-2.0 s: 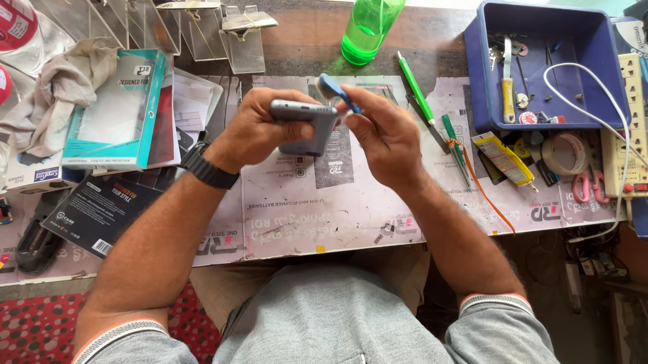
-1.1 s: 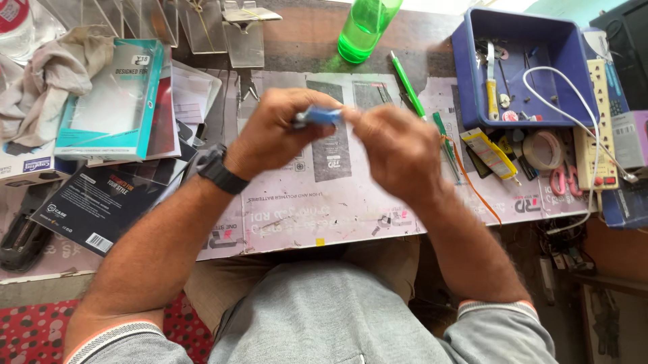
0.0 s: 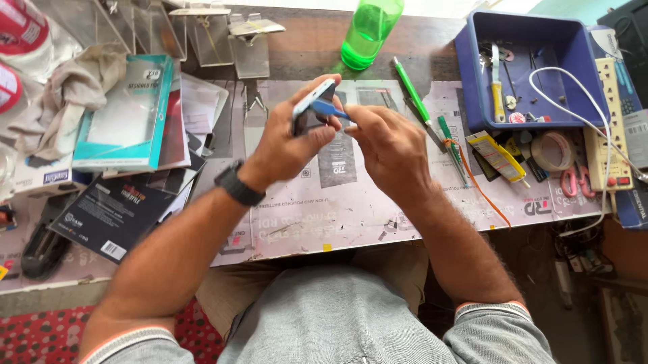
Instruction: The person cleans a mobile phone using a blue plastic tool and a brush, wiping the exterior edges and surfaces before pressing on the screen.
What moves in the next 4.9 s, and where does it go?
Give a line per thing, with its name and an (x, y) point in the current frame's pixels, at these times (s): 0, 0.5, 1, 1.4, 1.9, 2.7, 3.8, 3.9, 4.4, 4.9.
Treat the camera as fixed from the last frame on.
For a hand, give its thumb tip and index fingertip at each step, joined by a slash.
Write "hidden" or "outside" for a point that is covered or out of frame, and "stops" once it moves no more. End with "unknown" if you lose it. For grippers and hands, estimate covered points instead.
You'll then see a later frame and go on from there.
grey smartphone: (311, 106) (323, 128) (328, 127) (330, 129) (326, 129) (326, 130) (339, 106) (347, 107) (315, 113) (326, 117)
blue toothbrush: (340, 114) (328, 116) (356, 133) (358, 144) (367, 128) (362, 126) (391, 130) (396, 126) (364, 118) (348, 149)
left hand: (334, 132)/(336, 83) (329, 139)/(350, 90) (329, 140)/(352, 89) (332, 139)/(353, 91) (330, 140)/(353, 91) (329, 135)/(351, 92) (306, 89)/(291, 88) (311, 89)/(276, 55) (311, 133)/(338, 89) (338, 141)/(328, 89)
right hand: (346, 129)/(350, 107) (360, 120)/(350, 110) (375, 136)/(371, 124) (371, 146)/(369, 131) (375, 137)/(376, 121) (381, 128)/(374, 119) (365, 118)/(364, 103) (370, 115)/(373, 102) (369, 136)/(367, 114) (338, 156)/(341, 113)

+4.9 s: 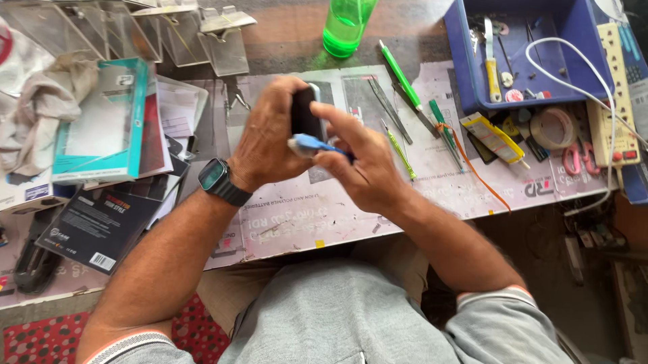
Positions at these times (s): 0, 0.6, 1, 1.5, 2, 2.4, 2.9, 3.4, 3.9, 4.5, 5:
grey smartphone: (307, 116) (307, 134) (300, 132) (305, 131) (301, 134) (298, 131) (299, 140) (302, 140) (288, 151) (280, 146) (279, 145)
blue toothbrush: (330, 149) (321, 86) (314, 114) (317, 96) (303, 157) (305, 184) (296, 128) (307, 82) (328, 97) (326, 111) (326, 108)
left hand: (322, 140)/(305, 87) (301, 122)/(319, 101) (296, 125)/(320, 95) (276, 100)/(321, 93) (261, 77)/(315, 95) (259, 74)/(318, 92) (239, 66)/(319, 94) (286, 96)/(317, 98) (290, 94)/(306, 107) (281, 83)/(301, 106) (280, 83)/(296, 111)
right hand: (321, 157)/(320, 112) (322, 98)/(323, 64) (336, 104)/(320, 90) (336, 87)/(322, 81) (306, 158)/(306, 137) (312, 167)/(315, 165) (300, 133)/(310, 116) (311, 91)/(319, 81) (334, 109)/(338, 95) (336, 119)/(342, 108) (342, 110)/(345, 108)

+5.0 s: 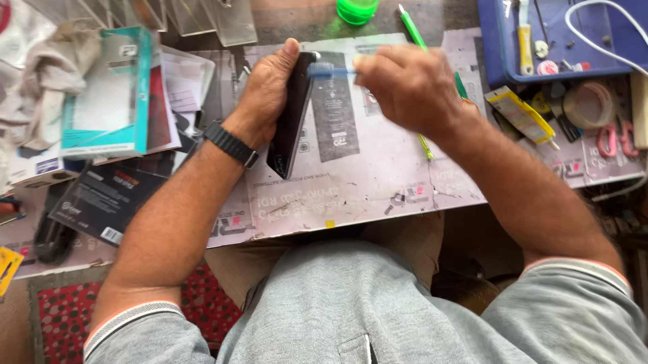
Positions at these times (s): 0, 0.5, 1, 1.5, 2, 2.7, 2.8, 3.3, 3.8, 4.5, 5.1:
grey smartphone: (293, 114) (296, 113) (297, 109) (309, 75) (313, 118) (324, 98) (324, 101) stops
blue toothbrush: (342, 72) (336, 86) (319, 147) (358, 106) (338, 84) (361, 99) (363, 84) (364, 111) (362, 101) (369, 96) (371, 92)
left hand: (294, 45)/(311, 77) (293, 42)/(310, 73) (292, 38)/(314, 65) (262, 33)/(284, 43) (329, 144)/(353, 96) (320, 130)/(344, 63) (324, 129)/(345, 66) (318, 129)/(346, 68) stops
right hand: (359, 74)/(363, 72) (360, 86)/(351, 88) (339, 134)/(336, 145) (329, 124)/(337, 103) (351, 103)/(352, 79) (372, 112)/(370, 85) (382, 105)/(379, 82) (393, 101)/(382, 87) (385, 105)/(379, 86) (381, 114)/(379, 90) (386, 106)/(386, 85)

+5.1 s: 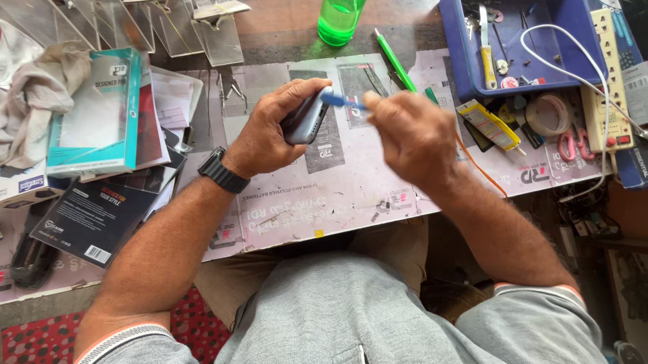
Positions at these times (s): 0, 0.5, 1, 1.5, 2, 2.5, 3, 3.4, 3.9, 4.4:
blue toothbrush: (353, 104) (360, 99) (352, 109) (341, 131) (356, 104) (345, 117) (343, 121) (348, 117) (347, 115) (356, 93)
right hand: (368, 117)/(367, 97) (370, 115)/(370, 92) (363, 128)/(361, 105) (354, 139)/(351, 120) (365, 119)/(365, 99) (359, 125)/(356, 106) (354, 135)/(351, 117) (364, 124)/(364, 104) (361, 123)/(360, 101) (368, 106)/(367, 86)

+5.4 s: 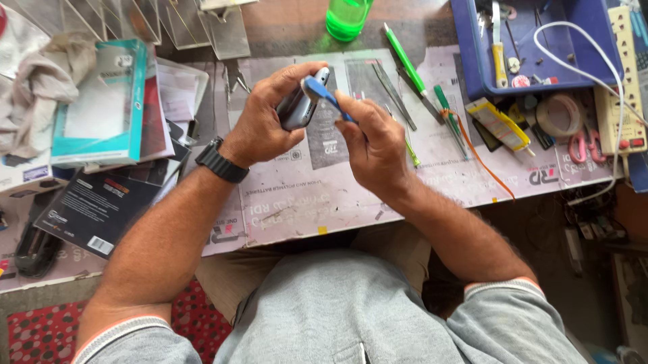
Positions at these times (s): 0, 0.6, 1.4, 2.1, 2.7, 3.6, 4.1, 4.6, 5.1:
grey smartphone: (302, 102) (302, 104) (299, 95) (294, 96) (324, 130) (292, 98) (297, 106) (295, 107) (304, 115)
blue toothbrush: (334, 102) (329, 102) (329, 116) (344, 71) (366, 95) (335, 88) (328, 93) (334, 79) (331, 53)
left hand: (304, 125)/(323, 67) (303, 126)/(324, 67) (308, 119)/(318, 62) (294, 119)/(315, 63) (323, 112)/(343, 86) (252, 59)/(325, 73) (255, 61)/(332, 80) (257, 61)/(331, 84) (286, 83)/(339, 96)
right hand: (338, 122)/(340, 96) (340, 119)/(338, 94) (346, 124)/(339, 102) (355, 92)/(350, 70) (337, 113)/(334, 85) (341, 107)/(344, 84) (340, 98)/(337, 78) (338, 95)/(342, 87) (339, 75)/(341, 44)

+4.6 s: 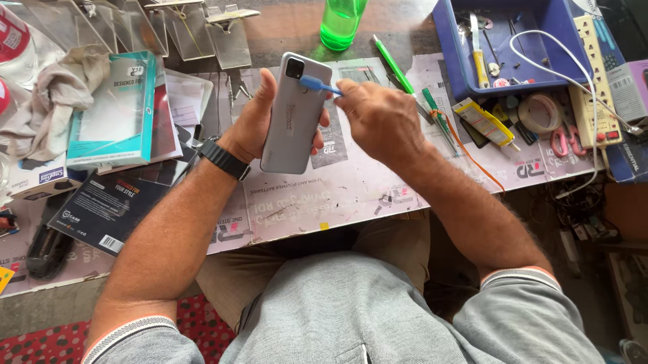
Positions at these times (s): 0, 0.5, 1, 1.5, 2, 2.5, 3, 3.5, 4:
grey smartphone: (296, 114) (304, 121) (302, 118) (291, 109) (299, 122) (304, 127) (309, 133) (305, 130) (302, 132)
blue toothbrush: (331, 89) (328, 65) (343, 77) (349, 88) (348, 102) (320, 131) (319, 120) (297, 171) (290, 177)
left hand: (261, 72)/(329, 93) (288, 91)/(336, 104) (285, 91)/(333, 93) (280, 72)/(310, 83) (297, 106)/(289, 91) (284, 89)/(289, 100) (299, 106)/(290, 104) (291, 99)/(287, 110) (288, 103)/(284, 118)
right hand: (335, 103)/(339, 96) (336, 84)/(337, 56) (346, 90)/(345, 70) (345, 103)/(351, 83) (340, 115)/(347, 91) (327, 136)/(326, 128) (325, 126)/(323, 119) (311, 157)/(305, 156) (303, 167)/(296, 166)

